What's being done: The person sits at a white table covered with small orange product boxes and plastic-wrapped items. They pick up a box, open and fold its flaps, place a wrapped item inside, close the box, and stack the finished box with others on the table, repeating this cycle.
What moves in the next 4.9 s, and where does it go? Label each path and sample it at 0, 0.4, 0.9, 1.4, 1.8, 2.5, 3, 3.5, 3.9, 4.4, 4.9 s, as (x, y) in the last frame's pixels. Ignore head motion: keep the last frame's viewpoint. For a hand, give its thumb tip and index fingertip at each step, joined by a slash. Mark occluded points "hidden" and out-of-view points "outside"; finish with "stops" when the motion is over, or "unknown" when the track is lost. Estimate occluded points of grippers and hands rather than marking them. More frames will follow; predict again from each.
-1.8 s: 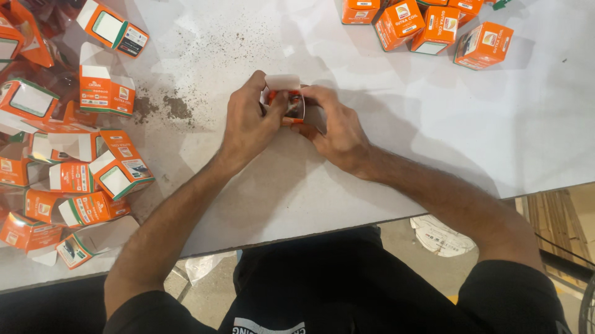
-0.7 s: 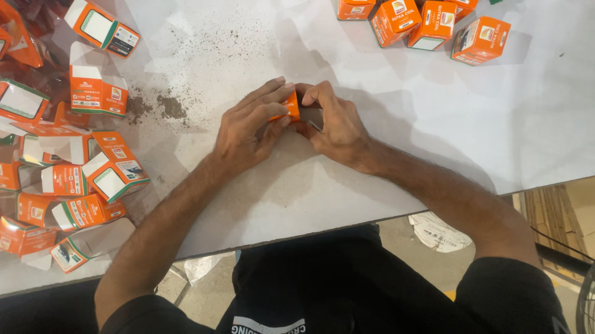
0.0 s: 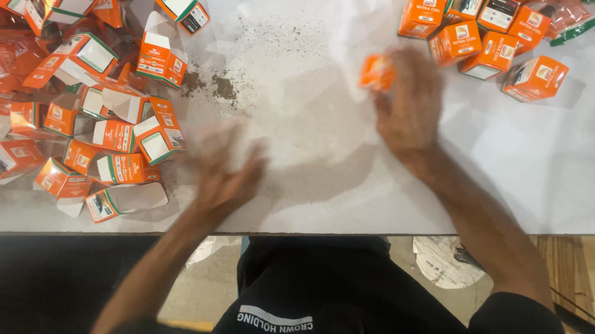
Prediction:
orange product box: (378, 73) (431, 39) stops
orange product box: hidden hidden hidden (243, 85) (321, 148) (318, 132) (336, 141) (328, 128) (323, 128) (325, 131) (319, 128)
orange plastic-wrapped item: hidden hidden hidden hidden hidden (95, 28) (323, 131) (313, 122) (317, 132) stops
left hand: (261, 157)/(249, 135) (183, 77)/(106, 48) (105, 18)/outside (253, 68)/(199, 21) (310, 148)/(317, 117) (125, 45)/(104, 5) (318, 143)/(331, 131) (311, 143)/(331, 125) (316, 133)/(319, 124) (306, 144)/(298, 118) (311, 130)/(311, 119)
right hand: (365, 97)/(386, 55) (348, 100)/(371, 54) (331, 116)/(349, 76) (318, 130)/(327, 92) (330, 134)/(309, 110) (311, 161)/(324, 96) (323, 151)/(331, 114) (318, 151)/(331, 112) (317, 148)/(330, 114) (313, 153)/(323, 116) (318, 154)/(330, 114)

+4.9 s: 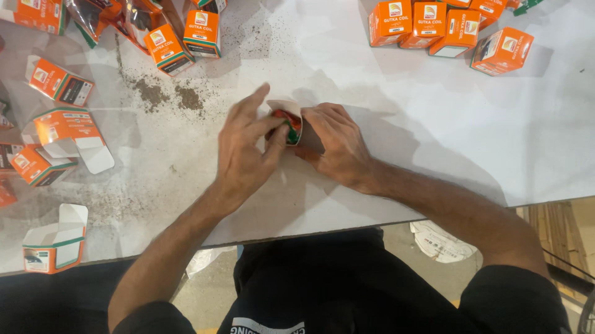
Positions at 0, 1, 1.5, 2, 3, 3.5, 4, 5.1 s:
orange product box: (292, 125) (293, 128) (291, 129) (309, 127) (352, 8) stops
orange product box: hidden hidden hidden hidden (289, 109) (296, 112) (294, 116) (291, 127)
orange plastic-wrapped item: hidden hidden hidden hidden (148, 8) (292, 126) (292, 115) hidden
left hand: (285, 128)/(283, 117) (285, 130)/(290, 106) (294, 143)/(290, 134) (288, 150)/(286, 141) (148, 25)/(138, 1) (287, 137)/(290, 120) (287, 111)/(279, 99) (293, 148)/(294, 116)
right hand: (296, 151)/(302, 110) (304, 149)/(303, 127) (304, 147)/(315, 121) (308, 136)/(303, 90) (294, 137)/(296, 100) (306, 141)/(300, 104) (301, 138)/(302, 95) (301, 135)/(307, 115)

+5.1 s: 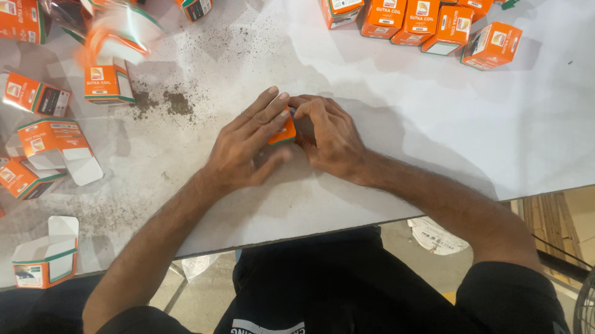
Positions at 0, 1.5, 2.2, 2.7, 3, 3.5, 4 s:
orange product box: (284, 128) (353, 27) stops
orange product box: hidden (283, 101) (298, 123) (287, 119) (275, 114) (272, 114) (279, 120)
orange plastic-wrapped item: hidden hidden (273, 144) (282, 122) (275, 114) (271, 115) hidden
left hand: (287, 149)/(286, 116) (179, 21)/(178, 1) (269, 141)/(271, 130) (290, 136)/(286, 122) (272, 113)/(247, 85) (256, 125)/(273, 106) (283, 141)/(280, 112)
right hand: (294, 136)/(300, 115) (284, 128)/(287, 81) (292, 145)/(290, 108) (292, 142)/(288, 102) (287, 139)/(286, 95) (287, 136)/(278, 104) (289, 133)/(293, 109)

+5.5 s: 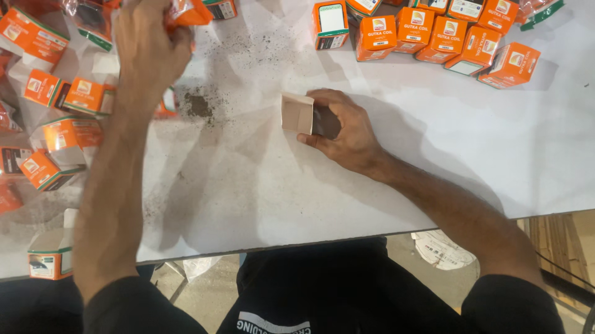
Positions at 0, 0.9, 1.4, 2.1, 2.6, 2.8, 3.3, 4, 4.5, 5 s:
orange product box: (305, 115) (300, 124) (294, 116) (294, 124) (299, 120) (299, 120) (385, 22) (396, 15) stops
orange product box: (164, 102) (175, 122) (175, 122) (175, 122) (175, 122) (175, 122) (168, 115) hidden hidden hidden
orange plastic-wrapped item: (189, 13) (298, 124) (294, 119) hidden hidden hidden hidden hidden hidden hidden
orange plastic-wrapped item: hidden hidden hidden hidden hidden hidden hidden (149, 22) (189, 77) (163, 59)
left hand: (172, 23)/outside (299, 128)/(286, 112) (284, 110)/(282, 108) (287, 111)/(288, 111) (292, 135)/(291, 123) (297, 135)/(290, 129) (193, 117)/(147, 87) (154, 50)/(121, 9) (198, 82)/(175, 70) (179, 61)/(154, 61)
right hand: (301, 139)/(310, 104) (300, 146)/(304, 106) (297, 141)/(314, 102) (300, 139)/(300, 119) (305, 139)/(316, 112) (306, 140)/(317, 111) (320, 99)/(361, 50) (280, 129)/(283, 83) unknown

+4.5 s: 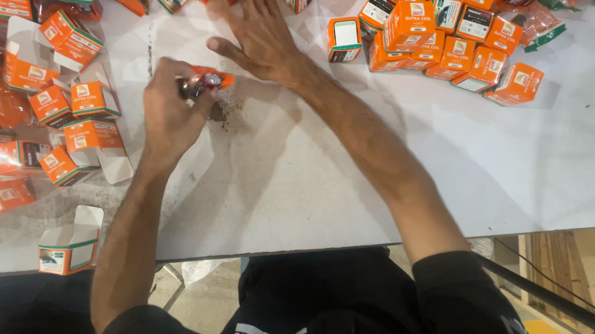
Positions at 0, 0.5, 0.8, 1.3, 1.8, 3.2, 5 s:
orange product box: hidden hidden (301, 130) (297, 143) (294, 140) (294, 140) hidden
orange plastic-wrapped item: (205, 83) (182, 65) (295, 158) (300, 165) (293, 144) hidden hidden
left hand: (213, 88)/(192, 76) (197, 68)/(173, 67) (276, 165)/(275, 157) (293, 165)/(294, 160) (287, 156)/(291, 140) (296, 155)/(296, 133) (161, 18)/outside

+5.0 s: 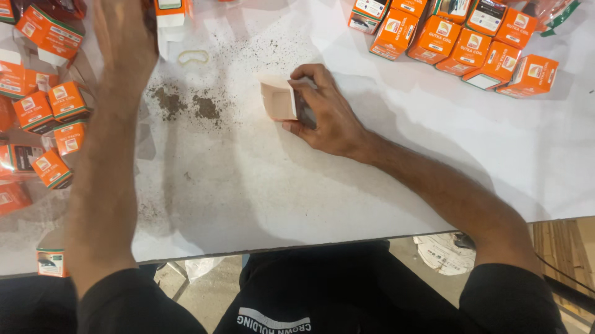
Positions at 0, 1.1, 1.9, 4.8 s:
orange product box: (281, 100) (294, 124) (283, 116) (364, 32)
left hand: (150, 13)/outside (290, 129)/(284, 115) (278, 134)/(285, 116) (221, 70)/(211, 19)
right hand: (287, 127)/(289, 85) (295, 147)/(297, 108) (295, 139)/(288, 113) (297, 132)/(284, 95)

